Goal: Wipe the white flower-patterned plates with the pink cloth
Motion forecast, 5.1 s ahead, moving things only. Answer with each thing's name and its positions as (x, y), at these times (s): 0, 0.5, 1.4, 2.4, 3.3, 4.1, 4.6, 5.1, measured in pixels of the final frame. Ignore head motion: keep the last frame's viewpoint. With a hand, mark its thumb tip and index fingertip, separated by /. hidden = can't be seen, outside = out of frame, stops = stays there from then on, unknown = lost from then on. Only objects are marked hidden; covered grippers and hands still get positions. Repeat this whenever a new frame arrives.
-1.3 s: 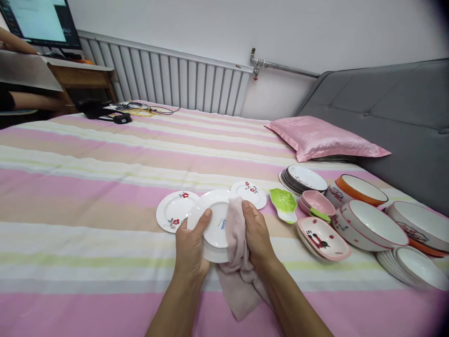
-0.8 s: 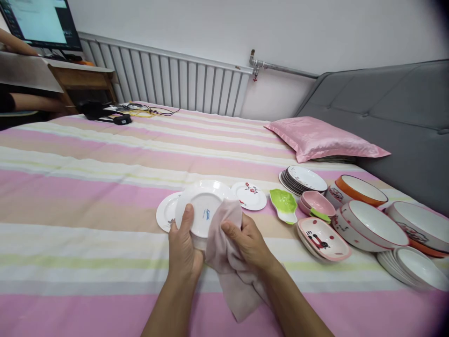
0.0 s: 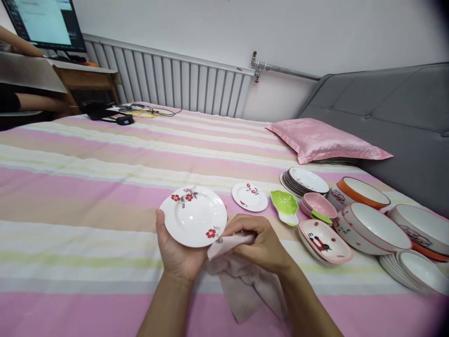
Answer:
white plate with red flowers: (194, 216) (222, 226) (194, 219) (209, 242) (189, 218) (219, 242) hidden hidden
pink cloth: (243, 279) (253, 270) (244, 273) (254, 253) (255, 262) (239, 272) (254, 245) (250, 251)
left hand: (164, 209)/(186, 195) (199, 212)/(220, 201) (173, 217)/(189, 198) (204, 219)/(221, 201) (158, 215)/(182, 197) (209, 221)/(236, 206) (206, 229)/(213, 209) unknown
right hand: (229, 245)/(222, 239) (249, 221)/(243, 225) (209, 240)/(207, 209) (210, 241)/(209, 207) (205, 242)/(202, 210) (222, 225)/(230, 192) (204, 247)/(199, 212) (193, 258)/(185, 225)

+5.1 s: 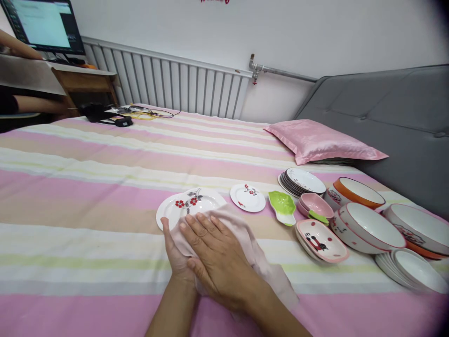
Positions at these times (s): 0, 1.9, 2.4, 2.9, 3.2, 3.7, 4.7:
white plate with red flowers: hidden (217, 205) (215, 220) (213, 234) (212, 242) (233, 207) (225, 256)
pink cloth: (246, 251) (248, 246) (265, 252) (242, 268) (238, 268) (254, 258) (247, 273)
right hand: (189, 259)/(182, 226) (196, 259)/(180, 232) (207, 241)/(205, 208) (234, 214)/(237, 188) (225, 217)/(232, 189) (197, 248)/(200, 210) (237, 212)/(242, 184)

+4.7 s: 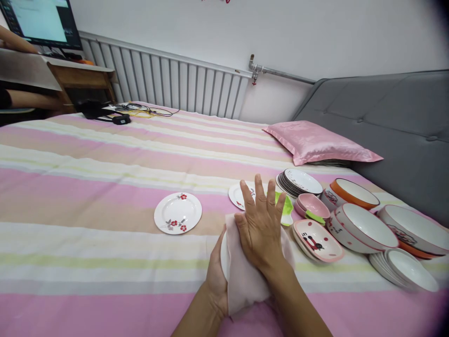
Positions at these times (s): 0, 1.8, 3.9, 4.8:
white plate with red flowers: (224, 255) hidden hidden (207, 231)
right hand: (237, 211)/(242, 183) (240, 215)/(246, 181) (259, 212)/(268, 178) unknown

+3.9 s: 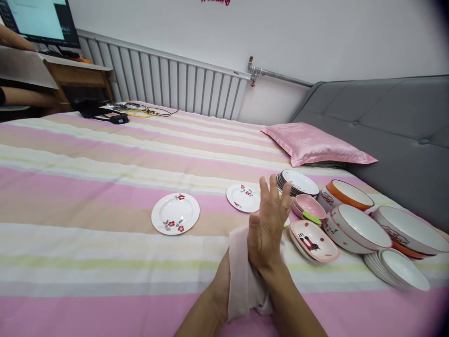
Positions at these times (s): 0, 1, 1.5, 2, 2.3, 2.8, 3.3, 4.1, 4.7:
white plate with red flowers: hidden (203, 232) (210, 247) (219, 265) (217, 252) (197, 234) (246, 233) (220, 247) (203, 229)
pink cloth: (244, 271) (247, 270) (249, 269) (239, 277) (244, 276) (251, 274) (255, 272) (241, 276) (246, 286)

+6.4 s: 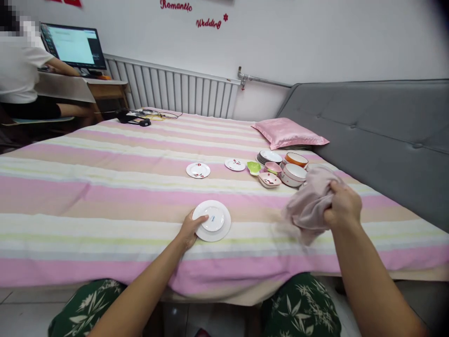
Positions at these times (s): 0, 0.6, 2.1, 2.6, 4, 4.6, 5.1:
white plate with red flowers: (212, 220) (219, 217) (212, 225) (208, 229) (208, 223) stops
pink cloth: (311, 201) (249, 215) (238, 215) stops
left hand: (209, 216)/(207, 207) (219, 212)/(217, 203) (214, 226)/(216, 210) (210, 229)/(214, 220) (215, 221)/(213, 210) stops
right hand: (328, 180)/(323, 180) (234, 195)/(229, 195) (223, 217)/(218, 208) (216, 221)/(209, 215) (212, 222)/(208, 209) stops

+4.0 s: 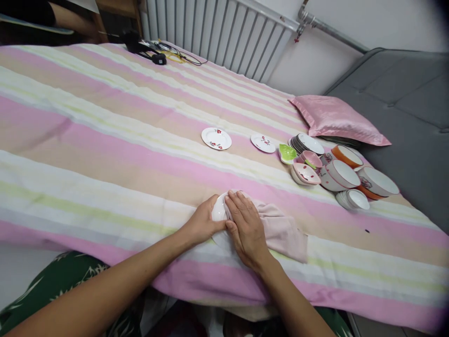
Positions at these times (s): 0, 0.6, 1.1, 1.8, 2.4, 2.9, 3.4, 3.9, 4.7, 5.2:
white plate with red flowers: (222, 219) (222, 218) (221, 218) (219, 221) (219, 221) (225, 202) (226, 211) hidden hidden (230, 223)
pink cloth: (275, 227) (275, 228) (275, 228) (273, 227) (273, 227) (277, 228) (277, 228) (270, 222) (268, 220) (278, 227)
left hand: (235, 222)/(233, 200) (232, 222)/(232, 201) (234, 222)/(232, 201) (232, 221)/(232, 200) (232, 221)/(231, 202) (233, 211)/(230, 189) (238, 228)/(238, 197) (236, 234)/(245, 207) (236, 234)/(244, 208) (236, 233)/(242, 203)
right hand: (229, 221)/(226, 198) (225, 223)/(226, 198) (227, 220)/(224, 197) (226, 222)/(219, 202) (224, 224)/(217, 204) (235, 211)/(242, 191) (235, 215)/(241, 188) (217, 236)/(214, 205) (221, 233)/(214, 207) (236, 212)/(239, 188)

